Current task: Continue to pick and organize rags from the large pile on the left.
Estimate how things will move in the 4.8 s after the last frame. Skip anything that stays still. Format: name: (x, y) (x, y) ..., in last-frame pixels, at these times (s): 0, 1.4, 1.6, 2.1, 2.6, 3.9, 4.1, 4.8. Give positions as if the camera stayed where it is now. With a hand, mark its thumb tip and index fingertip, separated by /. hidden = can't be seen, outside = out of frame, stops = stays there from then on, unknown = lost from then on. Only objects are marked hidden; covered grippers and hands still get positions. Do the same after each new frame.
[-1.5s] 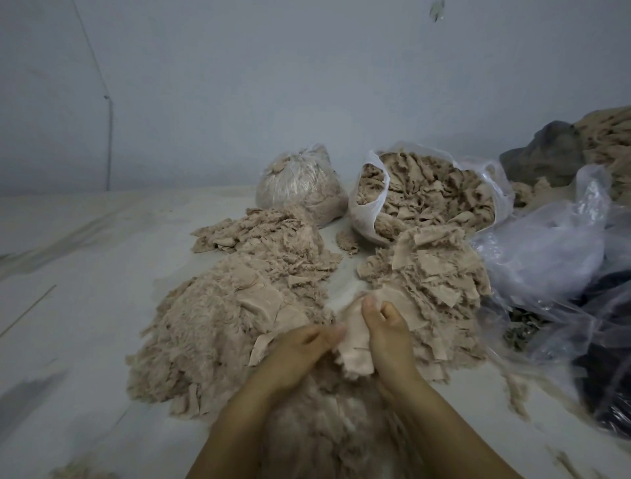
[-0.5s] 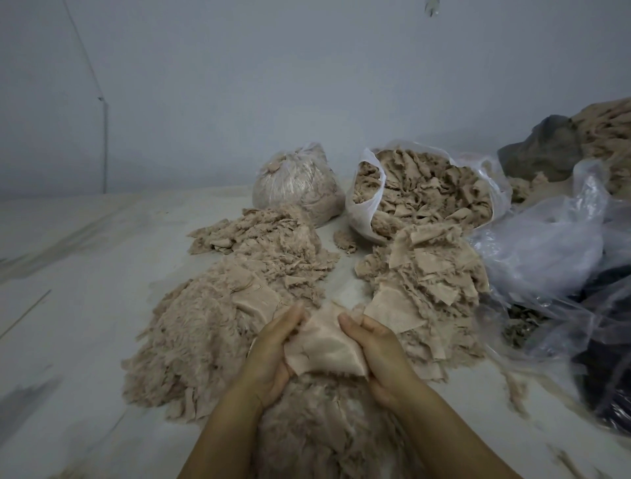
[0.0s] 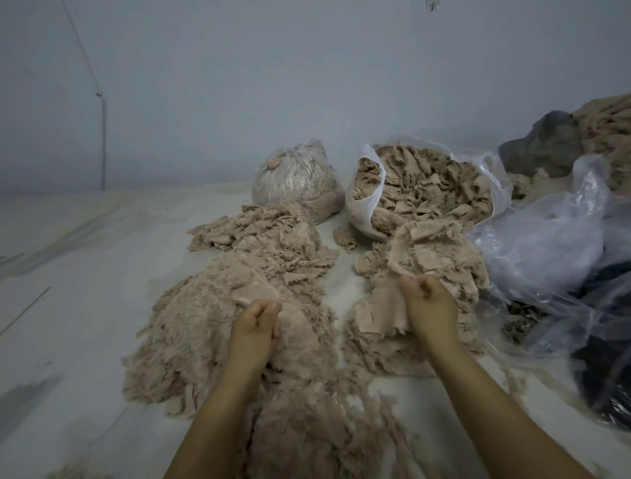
beige rag piece: hidden (323, 378) (319, 382) (314, 365) (351, 353) (301, 377) (293, 373) (311, 362)
left hand: (275, 300)/(283, 317) (292, 365)/(300, 342) (321, 352)/(315, 314) (309, 327)/(305, 351) (261, 310)/(260, 341) (314, 309)/(316, 329) (321, 314)/(330, 325) (319, 313)/(322, 331)
right hand: (401, 275)/(401, 284) (328, 323)/(338, 334) (322, 322)/(322, 321) (333, 318)/(329, 322) (365, 308)/(362, 310) (343, 308)/(344, 351) (336, 305)/(311, 338) (328, 305)/(324, 328)

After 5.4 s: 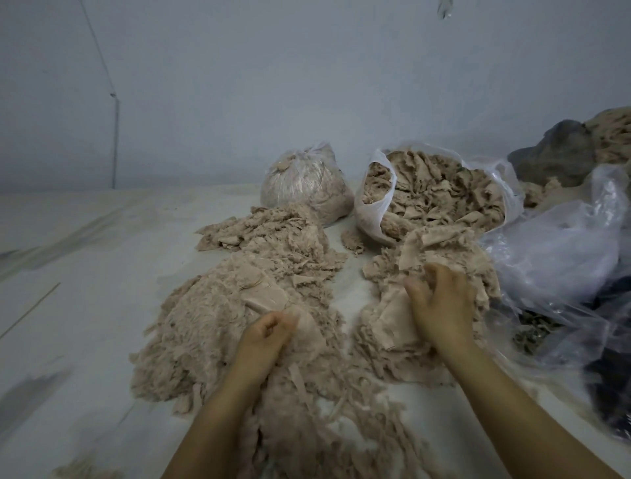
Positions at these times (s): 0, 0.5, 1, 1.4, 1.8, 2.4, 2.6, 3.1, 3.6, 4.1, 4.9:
beige rag piece: (399, 316) (417, 314) stops
triangular beige rag: hidden (299, 368) (309, 339) (318, 337) (345, 330) (348, 334) (367, 324) (332, 338) (308, 328) (388, 297) (397, 300)
wide beige rag piece: hidden hidden hidden (329, 410) (334, 407) (351, 390) (367, 386) (353, 401) (353, 401) (353, 401) (325, 363)
left hand: (302, 316)/(300, 332) (296, 337)/(297, 341) (317, 328)/(319, 332) (287, 313)/(295, 316) (324, 320)/(335, 342) (294, 317)/(303, 323) (269, 314)/(279, 329) (322, 298)/(327, 305) (314, 285)/(316, 295) (334, 312)/(328, 312) (313, 316)/(320, 324)
right hand: (408, 281)/(420, 274) (320, 341)/(322, 357) (342, 302)/(332, 318) (337, 309)/(340, 326) (346, 299)/(339, 317) (378, 305)/(369, 319) (396, 296)/(387, 309) (357, 300)/(349, 321) (341, 315)/(333, 333) (412, 266)/(407, 270) (332, 330)/(344, 345)

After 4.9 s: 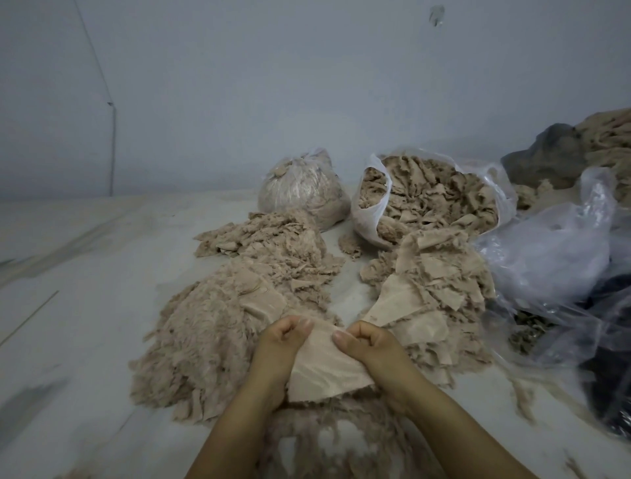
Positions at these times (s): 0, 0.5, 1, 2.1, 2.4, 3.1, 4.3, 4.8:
wide beige rag piece: (323, 365) (289, 359) (384, 307) (395, 306) (395, 306) (395, 306) hidden hidden
squarish beige rag: hidden hidden hidden hidden hidden (302, 375) (380, 303) (384, 303)
clump of frayed beige scraps: hidden hidden hidden (334, 360) (313, 373) hidden hidden hidden
left hand: (311, 320)/(318, 328) (300, 313)/(308, 324) (244, 386)/(272, 370) (280, 375)/(283, 388) (319, 333)/(330, 345) (282, 330)/(292, 335) (270, 324)/(270, 345) (291, 344)/(303, 340)
right hand: (330, 334)/(342, 348) (336, 332)/(333, 352) (384, 282)/(400, 267) (344, 329)/(341, 325) (298, 375)/(293, 352) (311, 340)/(312, 349) (379, 268)/(385, 268) (298, 343)/(300, 344)

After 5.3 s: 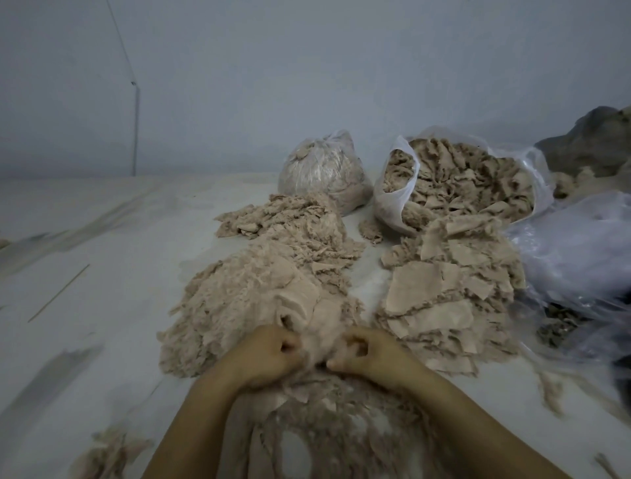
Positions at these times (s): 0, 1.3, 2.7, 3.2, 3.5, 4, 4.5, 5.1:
beige rag piece: hidden (384, 358) (317, 352) (324, 361) (310, 368) (330, 350) (338, 349) (359, 318)
left hand: (305, 354)/(287, 368) (335, 352)/(326, 324) (331, 302)/(337, 312) (320, 306)/(324, 323) (310, 312)/(312, 325) (294, 292)/(301, 309) (339, 306)/(337, 324) (321, 288)/(348, 319)
right hand: (322, 361)/(329, 348) (377, 315)/(381, 313) (333, 330)/(336, 317) (361, 320)/(381, 347) (383, 312)/(388, 343) (349, 309)/(354, 329) (369, 296)/(361, 314) (350, 293)/(349, 306)

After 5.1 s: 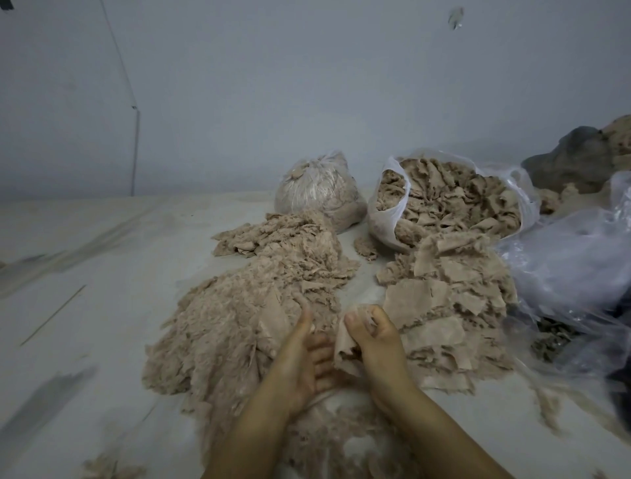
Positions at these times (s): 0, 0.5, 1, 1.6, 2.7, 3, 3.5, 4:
beige rag piece: (353, 336) (350, 352) (411, 312) stops
beige rag piece: hidden hidden (313, 385) (307, 385) (326, 366) (331, 356) (351, 352) hidden
left hand: (316, 306)/(343, 337) (351, 310)/(380, 342) (302, 315)/(297, 335) (303, 364)/(316, 358) (331, 318)/(340, 329) (270, 303)/(279, 320) (343, 316)/(339, 337) (292, 307)/(301, 298)
right hand: (345, 311)/(344, 324) (353, 303)/(359, 324) (436, 278)/(444, 277) (315, 372)/(315, 374) (333, 323)/(316, 334) (354, 314)/(355, 339) (345, 324)/(336, 335) (369, 353)/(368, 368)

